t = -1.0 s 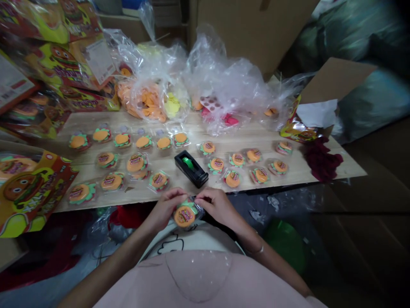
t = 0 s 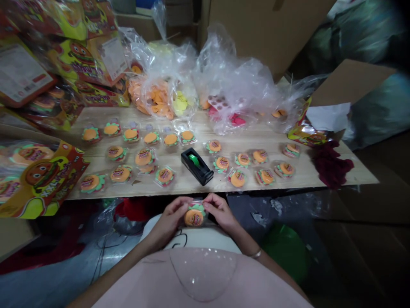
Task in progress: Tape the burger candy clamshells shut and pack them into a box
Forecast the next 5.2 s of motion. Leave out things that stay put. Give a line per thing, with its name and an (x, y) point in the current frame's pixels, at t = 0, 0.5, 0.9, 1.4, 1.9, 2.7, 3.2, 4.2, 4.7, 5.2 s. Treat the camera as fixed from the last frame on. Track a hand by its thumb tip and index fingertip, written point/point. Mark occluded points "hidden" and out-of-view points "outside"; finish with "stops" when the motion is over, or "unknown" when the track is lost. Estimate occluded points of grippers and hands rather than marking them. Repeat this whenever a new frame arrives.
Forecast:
burger candy in clear clamshell: (195, 216) (202, 207) (203, 207) (202, 206) (194, 214) (209, 204) (189, 200) (198, 153) (201, 133) (201, 133)
burger candy in clear clamshell: (187, 136) (187, 136) (187, 136) (187, 136) (187, 136) (187, 136) (187, 136) (225, 125) (201, 173) (189, 192)
left hand: (191, 204)/(192, 200) (204, 194)/(202, 194) (204, 192)/(202, 191) (204, 192)/(203, 192) (192, 201)/(192, 200) (207, 191)/(208, 194) (187, 181)/(189, 181) unknown
right hand: (203, 203)/(204, 206) (209, 195)/(209, 200) (207, 191)/(207, 195) (207, 191)/(208, 195) (204, 200)/(204, 204) (218, 193)/(217, 197) (212, 156)/(211, 163) (233, 121)/(234, 126) (211, 144)/(204, 148) (203, 214)/(192, 208)

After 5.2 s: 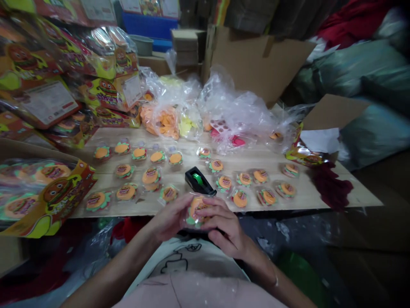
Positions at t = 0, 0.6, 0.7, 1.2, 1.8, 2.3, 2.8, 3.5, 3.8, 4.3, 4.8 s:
burger candy in clear clamshell: (197, 211) (199, 233) (198, 233) (196, 233) (196, 222) (195, 228) (196, 241) (194, 245) (194, 242) (198, 245) (197, 246)
left hand: (192, 193)/(204, 198) (193, 222)/(198, 219) (193, 224)/(198, 221) (193, 219)/(196, 219) (189, 215)/(189, 214) (190, 218)/(193, 218) (199, 221)/(198, 226) (196, 224)/(194, 230) (195, 222)/(193, 228) (200, 225)/(197, 234) (196, 226)/(193, 233)
right hand: (211, 235)/(201, 228) (209, 219)/(208, 221) (208, 221)/(207, 223) (206, 217)/(206, 222) (208, 215)/(209, 220) (209, 227)/(211, 229) (207, 231)/(209, 232) (209, 189)/(212, 193) (217, 194)/(218, 199) (205, 228)/(207, 231) (199, 226)/(202, 226)

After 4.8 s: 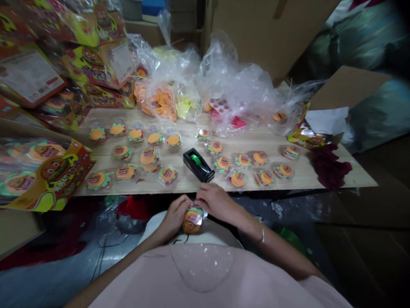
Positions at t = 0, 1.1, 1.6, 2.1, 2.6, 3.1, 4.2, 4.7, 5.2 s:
burger candy in clear clamshell: (193, 219) (195, 204) (196, 205) (199, 203) (197, 203) (192, 201) (199, 208) (241, 135) (239, 139)
burger candy in clear clamshell: (173, 139) (173, 139) (173, 139) (173, 139) (173, 139) (173, 139) (173, 139) (173, 139) (180, 127)
left hand: (192, 202)/(190, 208) (194, 198)/(191, 199) (194, 206)/(194, 195) (194, 195)/(193, 197) (191, 190)/(190, 194) (183, 190)/(184, 195) (187, 191)/(193, 194) unknown
right hand: (196, 202)/(198, 202) (203, 197)/(205, 202) (205, 195)/(206, 202) (209, 195)/(208, 197) (204, 193)/(205, 194) (201, 193)/(201, 196) (207, 188)/(209, 196) (233, 127)/(232, 127) (188, 128)/(187, 126)

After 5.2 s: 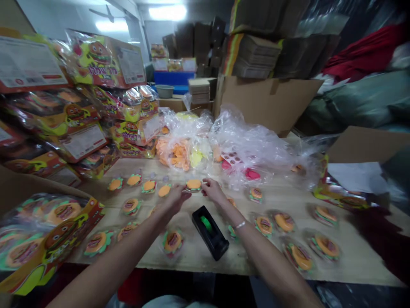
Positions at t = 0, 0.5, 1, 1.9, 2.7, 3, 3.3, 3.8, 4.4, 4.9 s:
burger candy in clear clamshell: (193, 185) (200, 281) outside outside outside outside outside outside outside outside
left hand: (188, 181)/(190, 181) (189, 243)/(206, 250) (190, 283)/(199, 281) (192, 284)/(198, 281) outside outside outside outside outside outside
right hand: (201, 184)/(200, 181) (215, 236)/(212, 217) outside/(213, 291) (209, 292)/(212, 299) outside outside outside outside outside outside

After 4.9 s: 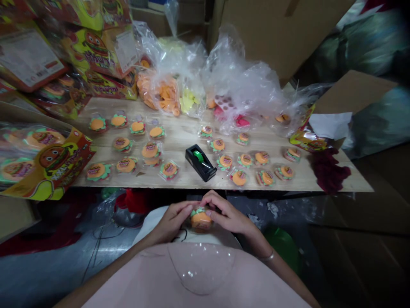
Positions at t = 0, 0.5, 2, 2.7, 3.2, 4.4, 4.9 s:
burger candy in clear clamshell: (201, 220) (201, 221) (202, 199) (194, 200) (190, 200) (193, 195) (174, 127)
left hand: (194, 206)/(203, 206) (197, 212)/(204, 208) (203, 186)/(203, 192) (193, 184)/(193, 190) (191, 184)/(192, 192) (194, 179)/(193, 185) (133, 140)/(135, 139)
right hand: (207, 212)/(201, 209) (203, 210)/(200, 205) (206, 188)/(207, 193) (210, 188)/(209, 182) (214, 169)/(214, 174) (206, 188)/(205, 192) (183, 122)/(185, 130)

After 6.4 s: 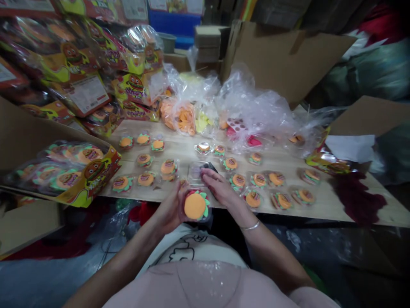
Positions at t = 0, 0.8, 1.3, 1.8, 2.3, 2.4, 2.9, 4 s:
burger candy in clear clamshell: (196, 206) (198, 222) (200, 232) (202, 226) (210, 230) (211, 232) (204, 233) (214, 240)
left hand: (184, 182)/(200, 189) (192, 208)/(198, 202) (199, 217)/(203, 214) (208, 211)/(208, 210) (208, 220)/(209, 219) (209, 222)/(211, 221) (209, 217)/(207, 220) (210, 229)/(214, 228)
right hand: (204, 178)/(201, 173) (210, 210)/(210, 213) (210, 211)/(212, 218) (207, 217)/(207, 210) (214, 227)/(217, 222) (213, 226)/(215, 223) (213, 219)/(216, 223) (217, 228)/(214, 227)

